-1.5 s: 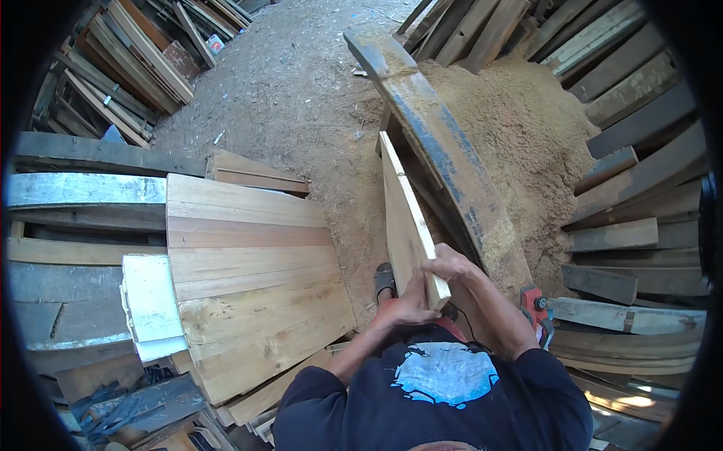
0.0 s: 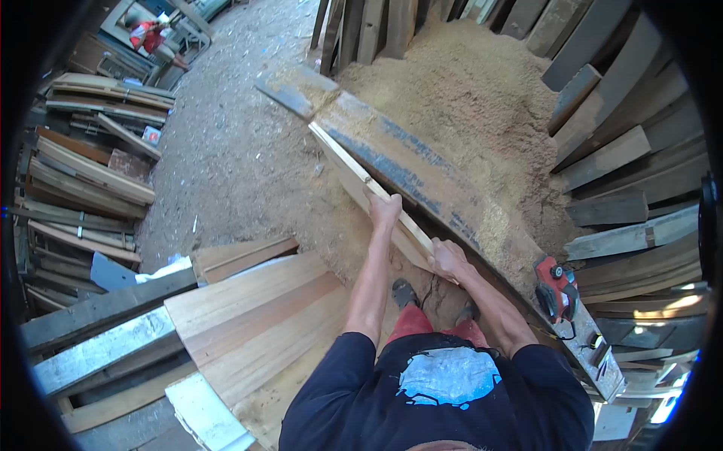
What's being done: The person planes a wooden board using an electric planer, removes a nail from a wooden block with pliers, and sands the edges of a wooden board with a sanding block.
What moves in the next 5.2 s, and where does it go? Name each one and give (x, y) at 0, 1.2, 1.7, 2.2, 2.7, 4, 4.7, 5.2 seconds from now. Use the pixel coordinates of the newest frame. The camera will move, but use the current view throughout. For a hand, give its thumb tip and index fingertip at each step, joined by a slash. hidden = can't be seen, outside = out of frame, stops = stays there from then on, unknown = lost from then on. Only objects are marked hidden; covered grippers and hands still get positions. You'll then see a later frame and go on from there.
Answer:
light wooden board: (371, 197) (408, 228) (404, 227) (404, 235) (404, 235) (404, 235) (397, 210) (393, 211)
small wooden block: hidden (607, 360) (607, 360) (610, 356) (613, 344) (522, 325) (510, 280) (453, 241)
left hand: (395, 197)/(365, 187) (445, 242)/(434, 246) (449, 241)/(439, 245) (501, 287)/(506, 292) (519, 340)/(514, 340) (499, 328)/(504, 323) (474, 284)/(463, 269) (455, 262)/(441, 254)
right hand: (430, 258)/(437, 249) (529, 375)/(526, 372) (585, 371)/(588, 372) (602, 360)/(608, 364) (608, 347)/(607, 346) (534, 321)/(509, 316) (518, 274)/(495, 259) (452, 239)/(445, 221)

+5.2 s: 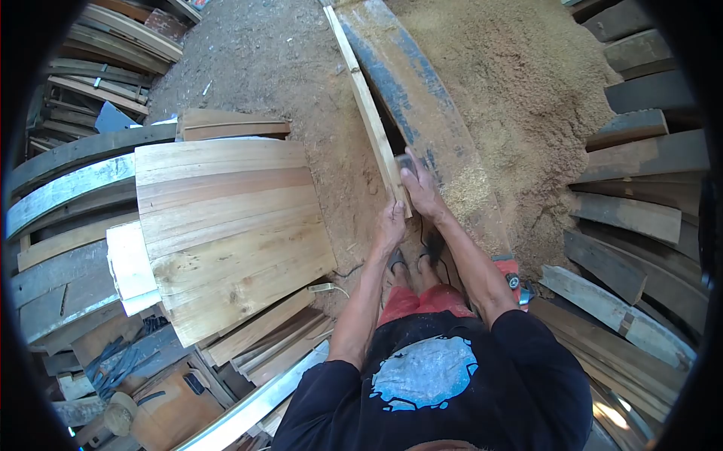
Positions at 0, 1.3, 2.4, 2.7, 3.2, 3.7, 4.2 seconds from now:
light wooden board: (373, 124) (374, 141) stops
small wooden block: (406, 175) (395, 258) (365, 251) (383, 267) (474, 321) (553, 371) (562, 376)
red-handled pliers: (511, 409) (511, 409) (511, 409) (511, 409) (511, 409) (512, 404) (529, 394)
left hand: (400, 200)/(392, 186) (382, 252)/(400, 236) (376, 262)/(360, 226) (386, 265)/(387, 234) (478, 330)/(495, 299) (557, 375)/(561, 355) (565, 382)/(572, 360)
right hand: (402, 170)/(409, 151) (419, 244)/(421, 232) (383, 255)/(387, 258) (422, 277)/(419, 275) (518, 357)/(513, 353) (510, 408)/(510, 405) (524, 395)/(522, 395)

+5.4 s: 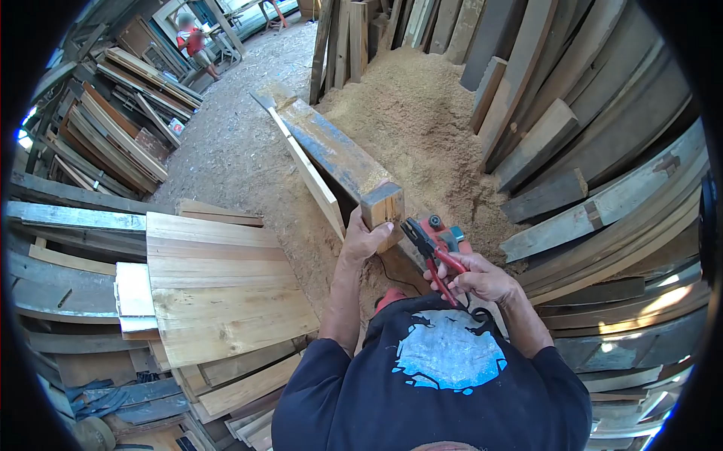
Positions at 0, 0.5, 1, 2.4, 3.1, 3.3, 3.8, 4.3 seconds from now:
small wooden block: (384, 214) (397, 213) (403, 210) (404, 209) (349, 249) (349, 252) (368, 247) (376, 207)
red-handled pliers: (432, 255) (436, 256) (440, 263) (441, 262) (499, 288) (494, 290) (487, 303) (487, 303)
left hand: (390, 226)/(385, 187) (403, 228)/(399, 187) (407, 230)/(405, 184) (409, 229)/(409, 182) (345, 240)/(352, 235) (338, 239)/(352, 239) (355, 230)/(371, 231) (374, 216)/(367, 202)
right hand: (456, 286)/(442, 276) (458, 289)/(457, 280) (459, 294)/(452, 286) (463, 289)/(457, 284) (489, 309)/(494, 306) (477, 318)/(488, 303) (453, 251)/(456, 248) (380, 200)/(375, 204)

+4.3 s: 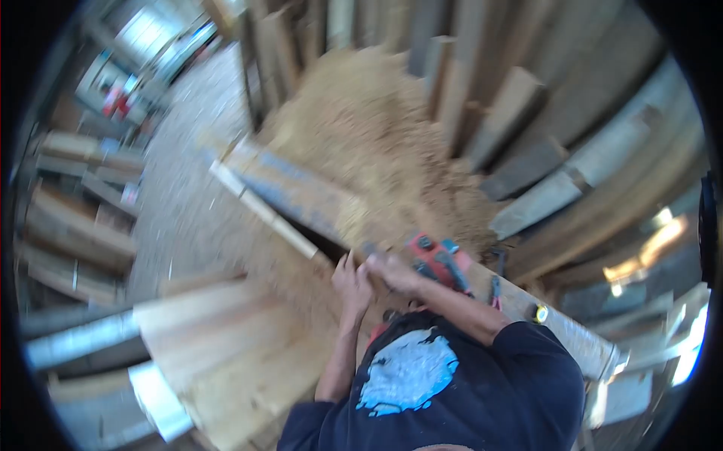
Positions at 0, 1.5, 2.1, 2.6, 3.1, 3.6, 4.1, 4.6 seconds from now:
light wooden board: (269, 216) (274, 219) (274, 219) (271, 218) (268, 213) (264, 208) stops
small wooden block: (364, 259) (280, 213) (289, 222) (258, 194) (242, 180) (226, 165) (218, 158) (225, 155)
left hand: (364, 267)/(351, 252) (313, 255)/(314, 253) (279, 232)/(283, 223) (294, 224)/(274, 226) (284, 215)/(261, 212) stops
right hand: (368, 258)/(362, 257) (276, 217)/(281, 206) (286, 224)/(287, 210) (253, 198)/(257, 185) (237, 182)/(242, 172) (221, 167)/(225, 159) (212, 160)/(219, 155) (217, 151)/(224, 153)

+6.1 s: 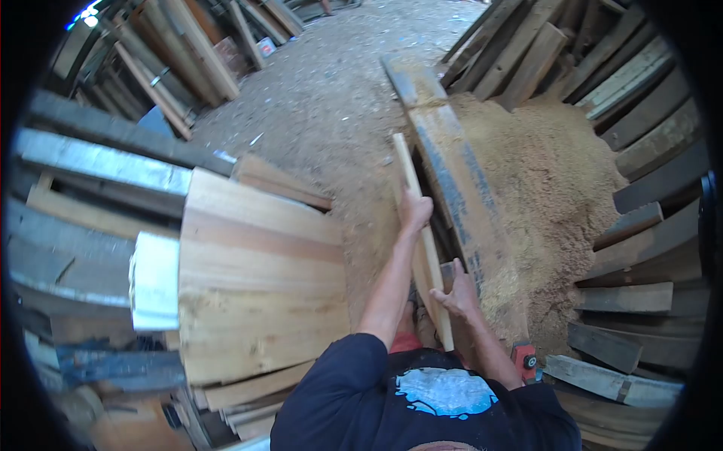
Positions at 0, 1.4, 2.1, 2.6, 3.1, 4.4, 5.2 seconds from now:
light wooden board: (423, 237) (398, 299) (399, 308) (417, 320) (407, 322) (417, 316) (405, 314)
small wooden block: (450, 277) (434, 279) (418, 307) (441, 299) (429, 290) (436, 262) (426, 326)
left hand: (423, 199)/(406, 182) (400, 330)/(391, 302) (402, 350)/(394, 309) (406, 389)/(405, 360) (391, 411)/(387, 377) (414, 369)/(411, 332) (410, 334)/(408, 309)
right hand: (434, 293)/(460, 259) (447, 268)/(443, 257) (415, 297)/(427, 277) (438, 288)/(438, 283) (423, 287)/(435, 276) (431, 262)/(438, 257) (429, 322)/(421, 321)

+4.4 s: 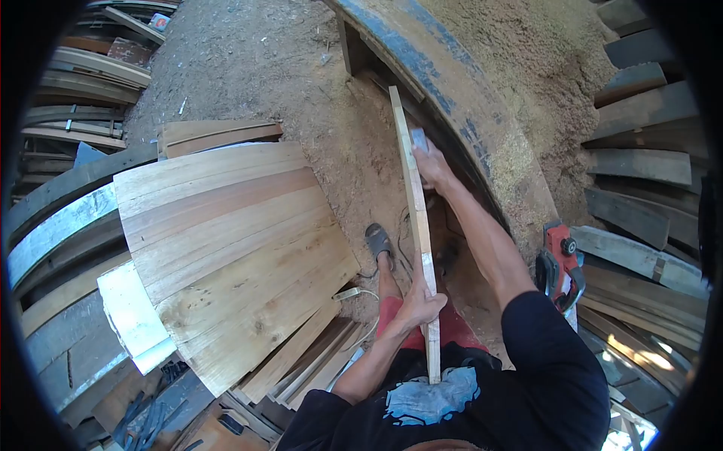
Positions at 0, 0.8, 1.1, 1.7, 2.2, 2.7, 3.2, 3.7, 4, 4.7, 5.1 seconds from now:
light wooden board: (419, 225) (403, 227) (407, 231) (360, 243) (374, 245) (383, 235) (373, 225) (369, 220) (370, 225) stops
small wooden block: (420, 147) (434, 230) (430, 277) (388, 285) (412, 275) (377, 205) (334, 139) (319, 112) (403, 112) (503, 132) (503, 132)
left hand: (438, 297)/(419, 248) (419, 251)/(405, 219) (412, 218)/(397, 204) (347, 226)/(343, 221) (375, 242)/(361, 222) (401, 257)/(377, 235) (394, 255)/(370, 235) (390, 256)/(369, 236) (391, 255)/(367, 234) (397, 255)/(379, 236) (400, 269)/(374, 247)
right hand: (413, 149)/(420, 140) (437, 224)/(426, 226) (422, 287)/(418, 285) (382, 302)/(393, 282) (406, 288)/(407, 283) (374, 214)/(385, 188) (329, 148)/(339, 129) (314, 116)/(325, 104) (399, 112)/(413, 96) (355, 222)/(375, 196) (365, 229)/(376, 223)

